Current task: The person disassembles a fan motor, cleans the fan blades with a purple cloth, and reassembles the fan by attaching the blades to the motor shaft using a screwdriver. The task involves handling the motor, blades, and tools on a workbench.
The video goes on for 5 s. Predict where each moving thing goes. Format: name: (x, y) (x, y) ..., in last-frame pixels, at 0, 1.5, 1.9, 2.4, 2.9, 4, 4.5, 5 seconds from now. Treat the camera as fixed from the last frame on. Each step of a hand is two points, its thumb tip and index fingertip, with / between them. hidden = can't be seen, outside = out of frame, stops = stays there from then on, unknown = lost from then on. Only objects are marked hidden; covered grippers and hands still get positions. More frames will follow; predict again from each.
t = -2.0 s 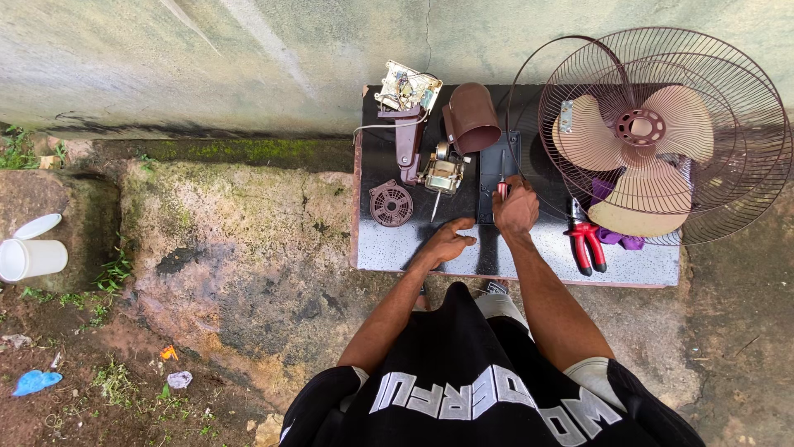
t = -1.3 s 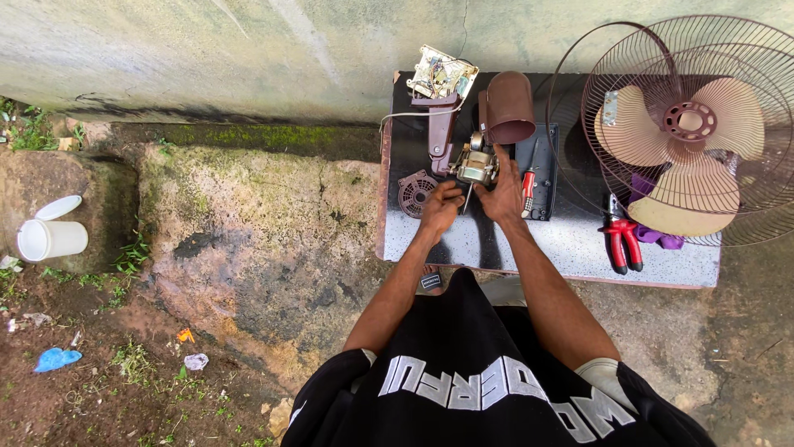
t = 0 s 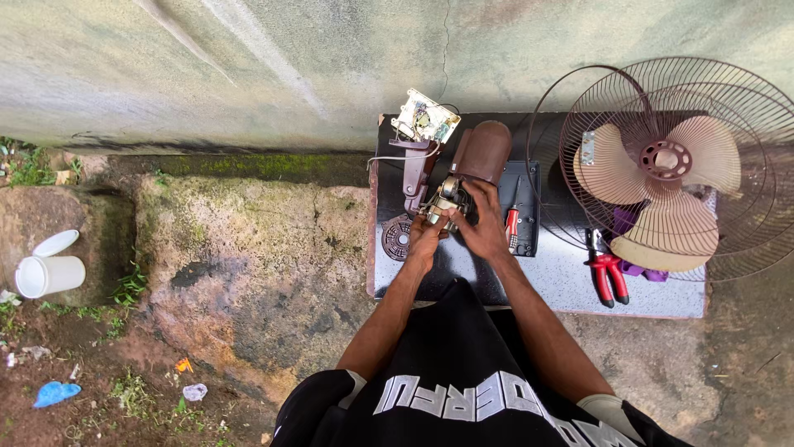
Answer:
metal fan motor with brown bracket and wired circuit board: (447, 202) (434, 203) (425, 206) (431, 203) stops
left hand: (447, 213)/(437, 214) (412, 209)/(430, 209) (401, 203)/(433, 210) (407, 202)/(429, 210) (427, 213)/(431, 207) (435, 223)/(422, 201) (433, 223)/(421, 200) (423, 212)/(425, 209)
right hand: (451, 212)/(466, 184) (445, 185)/(442, 171) (448, 189)/(434, 174) (449, 193)/(441, 175) (452, 182)/(453, 177) (453, 200)/(450, 179) (450, 198)/(448, 178) (463, 183)/(449, 174)

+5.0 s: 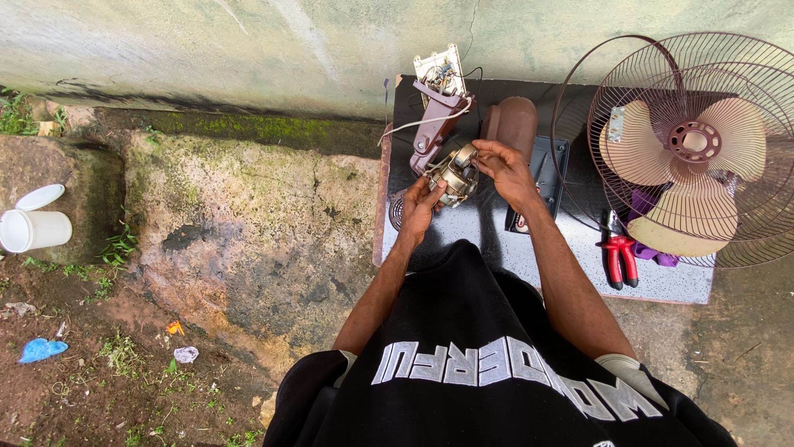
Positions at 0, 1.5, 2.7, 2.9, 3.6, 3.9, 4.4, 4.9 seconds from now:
metal fan motor with brown bracket and wired circuit board: (455, 176) (459, 170) (475, 165) (477, 170) (486, 172) (491, 174) (494, 177) (496, 187)
left hand: (444, 184)/(443, 182) (447, 179)/(446, 177) (455, 188)/(449, 186) (434, 150)/(432, 157) (441, 146)/(442, 150) (446, 148)/(444, 137) (440, 159)/(443, 138) (457, 166)/(460, 147)
right hand: (487, 155)/(473, 146) (447, 178)/(478, 143) (488, 147)/(482, 138) (489, 152)/(483, 143) (495, 150)/(487, 148) (506, 151)/(493, 147) (510, 162)/(497, 143) (512, 163)/(482, 162)

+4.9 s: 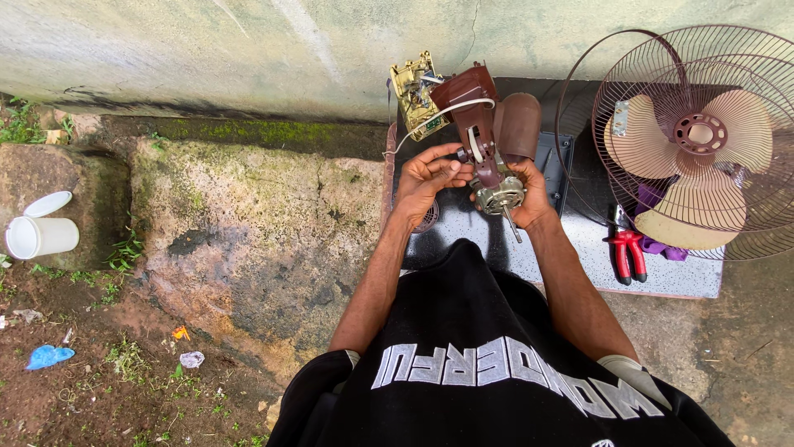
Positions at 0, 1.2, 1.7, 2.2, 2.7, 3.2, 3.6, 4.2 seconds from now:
metal fan motor with brown bracket and wired circuit board: (496, 186) (493, 187) (492, 185) (498, 182) (489, 188) (485, 197) (492, 193) (489, 169)
left hand: (457, 166)/(459, 147) (442, 145)/(463, 161) (440, 142)/(461, 157) (439, 148)/(449, 172) (446, 146)/(453, 160) (449, 155)/(453, 156) (432, 146)/(444, 173) (461, 214)/(470, 139)
right hand: (512, 162)/(482, 162) (508, 167)/(490, 154) (507, 168)/(490, 154) (511, 164)/(493, 153) (502, 162)/(475, 162) (495, 166)/(469, 170) (503, 164)/(484, 167) (483, 145)/(488, 140)

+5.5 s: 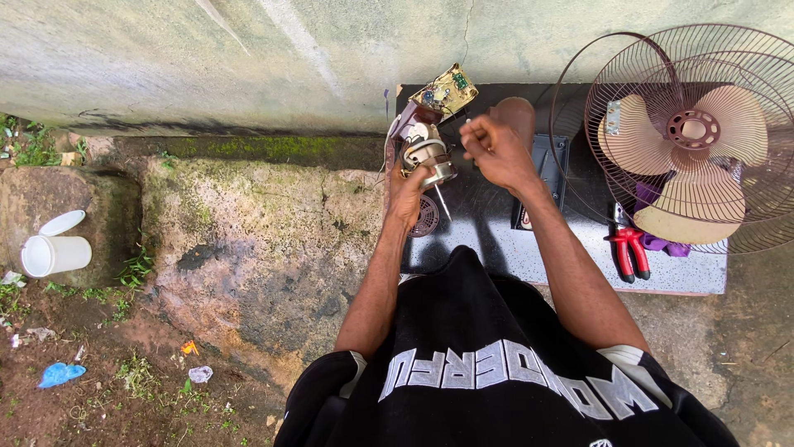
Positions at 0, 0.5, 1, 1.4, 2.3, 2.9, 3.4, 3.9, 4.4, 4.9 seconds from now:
metal fan motor with brown bracket and wired circuit board: (426, 156) (413, 168) (417, 177) (419, 176) (406, 180) (410, 183) (417, 187) (411, 181) (417, 187) (417, 189)
left hand: (435, 167)/(411, 143) (414, 169)/(414, 158) (421, 183)/(415, 164) (424, 181)/(423, 168) (402, 180)/(417, 168) (407, 189)/(411, 174) (419, 196)/(413, 166) (413, 193)/(405, 163) (425, 202)/(412, 166) (416, 198)/(409, 175)
right hand: (464, 143)/(463, 136) (455, 162)/(456, 161) (439, 150)/(456, 166) (448, 156)/(458, 166) (441, 176)/(452, 173) (448, 185)/(435, 167) (448, 183)/(457, 173) (454, 162)/(433, 158) (435, 170)/(449, 182) (467, 177)/(457, 166)

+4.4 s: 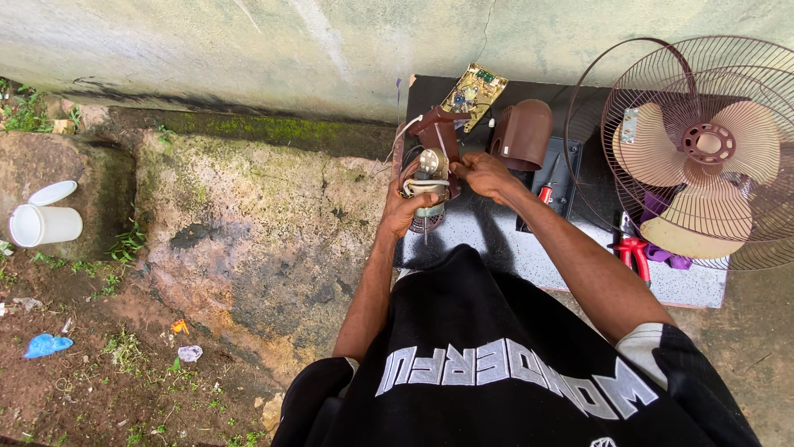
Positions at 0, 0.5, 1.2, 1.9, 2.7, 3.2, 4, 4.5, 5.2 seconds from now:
metal fan motor with brown bracket and wired circuit board: (428, 181) (428, 183) (433, 184) (435, 186) (439, 189) (440, 190) (440, 189) (441, 189) (444, 203)
left hand: (436, 198)/(426, 160) (427, 193)/(420, 168) (434, 197)/(426, 165) (436, 199)/(428, 165) (442, 210)/(432, 165) (446, 215)/(434, 164) (447, 209)/(434, 164) (449, 206)/(434, 162) (450, 201)/(445, 183)
right hand: (448, 166)/(460, 179) (480, 176)/(471, 164) (467, 179)/(470, 169) (465, 178)/(470, 162) (480, 178)/(469, 171) (472, 179)/(469, 163) (480, 189)/(471, 169) (476, 176)/(480, 170) (469, 183)/(472, 176)

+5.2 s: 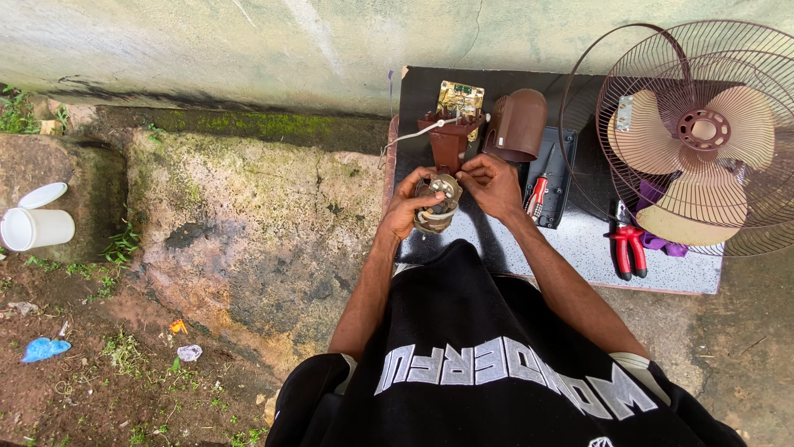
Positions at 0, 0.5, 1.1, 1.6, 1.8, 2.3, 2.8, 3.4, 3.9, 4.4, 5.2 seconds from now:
metal fan motor with brown bracket and wired circuit board: (437, 199) (467, 200) (478, 203) (477, 206) (477, 206) (471, 208) stops
left hand: (442, 197)/(437, 179) (480, 206)/(466, 188) (480, 204)/(450, 180) (460, 189)/(442, 176) (466, 188)/(437, 174) (460, 178)/(452, 162) (455, 182)/(457, 174) (455, 182)/(454, 175) (454, 182)/(456, 174) (454, 182)/(451, 180) (451, 180)/(449, 179)
right hand: (461, 177)/(464, 170) (477, 168)/(475, 165) (469, 171)/(464, 166) (467, 180)/(466, 174) (469, 177)/(468, 173) (476, 166)/(472, 169) (469, 178)/(470, 175) (470, 179)/(468, 171) (474, 176)/(477, 166) (473, 179)/(473, 171) (486, 172)/(483, 163)

